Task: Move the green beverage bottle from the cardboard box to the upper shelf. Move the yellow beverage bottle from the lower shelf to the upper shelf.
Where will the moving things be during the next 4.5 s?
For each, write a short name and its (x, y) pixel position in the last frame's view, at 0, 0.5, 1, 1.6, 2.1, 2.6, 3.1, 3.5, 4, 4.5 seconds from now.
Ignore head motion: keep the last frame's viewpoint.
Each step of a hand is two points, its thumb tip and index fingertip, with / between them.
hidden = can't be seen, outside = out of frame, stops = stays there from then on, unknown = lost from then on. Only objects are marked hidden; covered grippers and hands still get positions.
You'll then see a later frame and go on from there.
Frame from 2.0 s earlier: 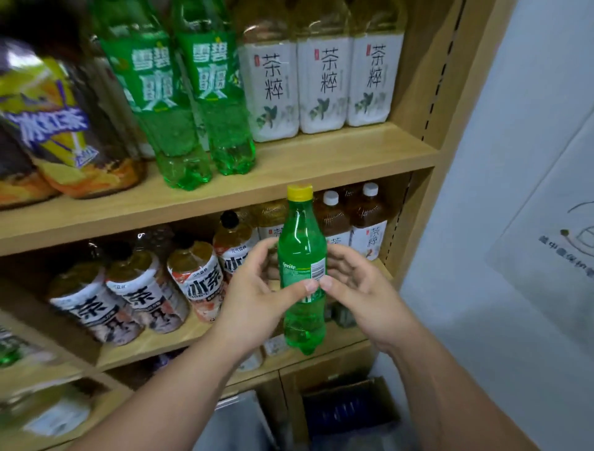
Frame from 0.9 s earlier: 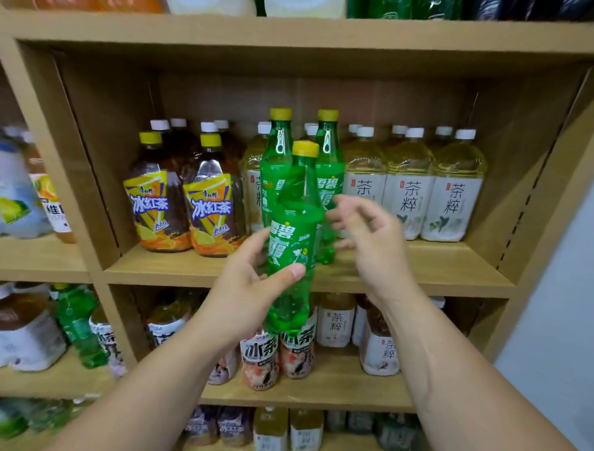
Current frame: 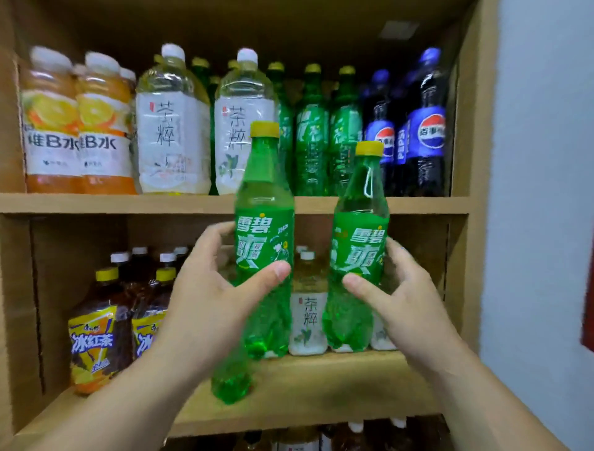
green Sprite bottle with yellow cap: (265, 242) (323, 85) (322, 120) (323, 128) stops
green Sprite bottle with yellow cap: (358, 249) (398, 86) (374, 118) (367, 123) (337, 98) stops
yellow tea bottle with white floral label: (173, 123) (173, 123) (173, 123) (173, 123) (173, 123) (170, 124) (180, 126) (178, 124) (182, 94) (311, 311)
yellow tea bottle with green leaf label: (243, 116) (243, 116) (243, 116) (243, 116) (243, 116) (238, 124) (237, 122) (237, 122) (301, 132) (391, 320)
left hand: (286, 268)/(255, 226) (349, 92)/(312, 81) (337, 139)/(299, 115) (334, 161)/(297, 129) (277, 131)/(262, 86) (185, 154)/(153, 121) (180, 132)/(155, 123) (184, 142)/(156, 110) (187, 149)/(138, 76) (314, 354)/(279, 293)
right hand: (340, 273)/(361, 225) (378, 113)/(388, 89) (359, 148)/(378, 124) (351, 166)/(373, 138) (346, 141)/(364, 117) (235, 141)/(277, 115) (239, 153)/(272, 116) (236, 146)/(273, 113) (311, 176)/(354, 109) (394, 356)/(419, 304)

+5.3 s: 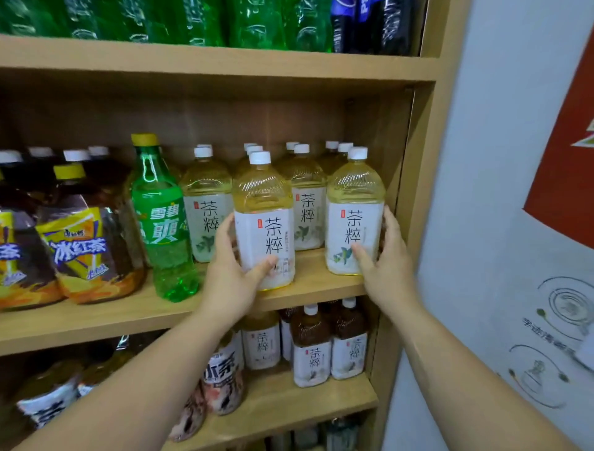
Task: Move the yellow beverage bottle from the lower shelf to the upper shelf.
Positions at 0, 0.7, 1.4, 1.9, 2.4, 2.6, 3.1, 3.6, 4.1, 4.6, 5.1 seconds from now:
yellow tea bottle with white floral label: (265, 223) (261, 220) (284, 295) (280, 378) (269, 371) (271, 375) (273, 347) (274, 346) (291, 343) stops
yellow tea bottle with green leaf label: (355, 212) (360, 203) (358, 224) stops
left hand: (272, 261)/(234, 214) (271, 261)/(232, 214) (281, 372)/(245, 295) (278, 423)/(250, 370) (270, 409)/(244, 366) (265, 409)/(243, 370) (262, 379)/(250, 364) (256, 385)/(245, 373) outside outside outside
right hand: (353, 244)/(385, 205) (345, 249)/(356, 203) (303, 357)/(304, 317) (287, 411)/(280, 389) (280, 397)/(282, 369) (281, 402)/(283, 374) (283, 378)/(288, 365) (282, 378)/(290, 371) outside outside/(258, 443) outside/(262, 440)

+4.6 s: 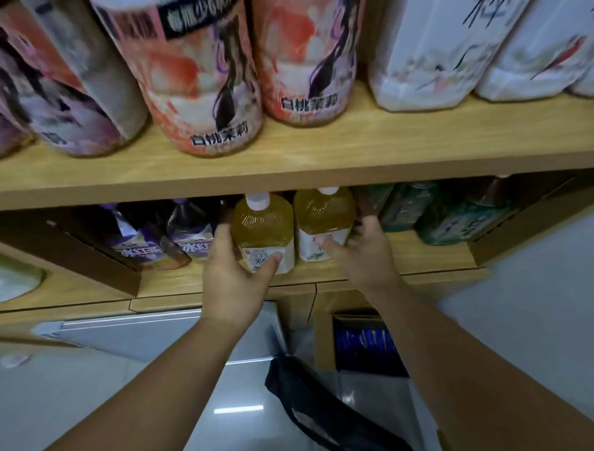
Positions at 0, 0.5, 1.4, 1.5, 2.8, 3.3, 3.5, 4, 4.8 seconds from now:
yellow tea bottle with green leaf label: (264, 232) (264, 239) (230, 316) (188, 353) hidden hidden hidden hidden hidden
yellow tea bottle with green leaf label: (325, 223) (326, 224) (330, 299) (329, 328) hidden hidden hidden hidden hidden
left hand: (279, 254)/(249, 221) (281, 252)/(239, 217) (254, 323)/(218, 259) (234, 346)/(194, 273) unknown
right hand: (318, 239)/(338, 211) (316, 245)/(349, 208) (316, 321)/(348, 257) (314, 352)/(351, 278) unknown

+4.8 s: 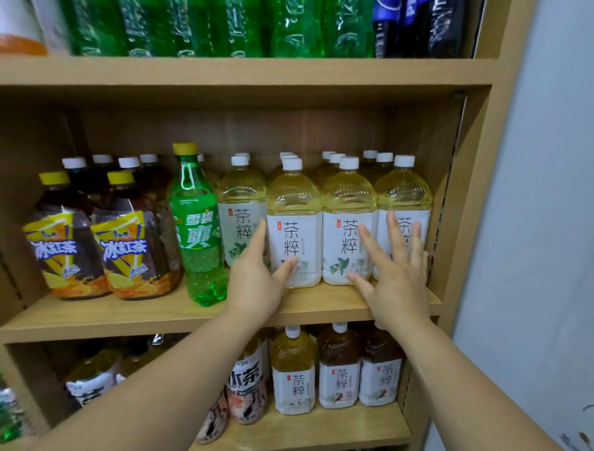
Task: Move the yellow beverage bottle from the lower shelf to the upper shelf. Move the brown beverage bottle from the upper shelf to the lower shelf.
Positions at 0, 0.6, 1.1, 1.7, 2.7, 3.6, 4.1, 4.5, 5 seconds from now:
green Sprite bottle with yellow cap: (197, 226) (196, 228) (159, 199) outside outside (243, 2) stops
brown iced tea bottle with yellow cap: (134, 237) (134, 237) (134, 237) (134, 237) (134, 237) (134, 237) (132, 236) (139, 236) (172, 245)
left hand: (293, 259)/(268, 216) (184, 255)/(173, 223) (159, 217)/(131, 172) outside (245, 22)/outside (30, 223)/outside (81, 243)/(27, 202) (85, 243)/(23, 196) (93, 245)/(43, 200)
right hand: (348, 274)/(363, 223) (203, 250)/(224, 206) (170, 238)/(190, 166) outside (289, 18)/outside (147, 157)/(164, 132) (103, 219)/(148, 179) (117, 228)/(150, 188) (153, 233)/(181, 191)

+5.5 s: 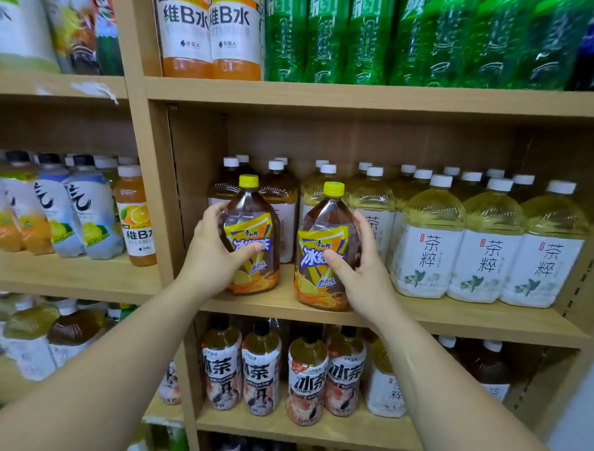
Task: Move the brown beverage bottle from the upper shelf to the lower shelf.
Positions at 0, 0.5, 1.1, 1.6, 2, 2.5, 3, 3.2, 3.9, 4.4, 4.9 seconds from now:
brown iced tea bottle with yellow cap: (249, 236) (259, 261) outside outside outside outside outside outside outside outside outside
brown iced tea bottle with yellow cap: (329, 247) (337, 257) outside outside outside outside outside outside (344, 444) (344, 445) outside
left hand: (261, 244)/(231, 202) (261, 266)/(230, 221) outside/(188, 389) outside outside outside outside outside outside outside outside
right hand: (325, 248)/(355, 208) (337, 260)/(364, 215) outside/(358, 423) outside outside outside outside outside outside outside outside

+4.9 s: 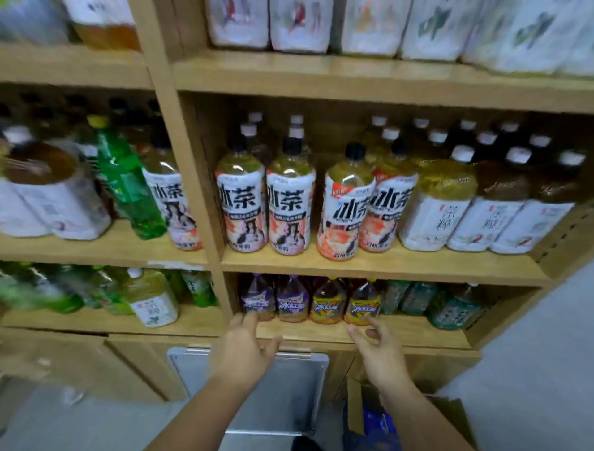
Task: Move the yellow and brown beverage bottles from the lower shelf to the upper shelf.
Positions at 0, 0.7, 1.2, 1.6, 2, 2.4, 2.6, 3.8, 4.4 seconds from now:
yellow tea bottle with white floral label: (9, 203) (9, 203) (9, 203) (17, 189) (15, 193) (4, 197) outside (110, 67) outside
brown tea bottle with white bird label: (52, 186) (52, 186) (52, 186) (62, 187) (75, 196) (73, 203) (62, 210) outside outside
left hand: (281, 332)/(261, 316) (78, 296)/(50, 277) outside outside outside outside outside (40, 24)/outside outside
right hand: (349, 324)/(364, 314) (181, 270)/(196, 257) (35, 194)/(72, 180) (13, 181)/(24, 145) (23, 192)/(54, 152) (23, 201)/(51, 160) (8, 200)/(37, 158) outside outside

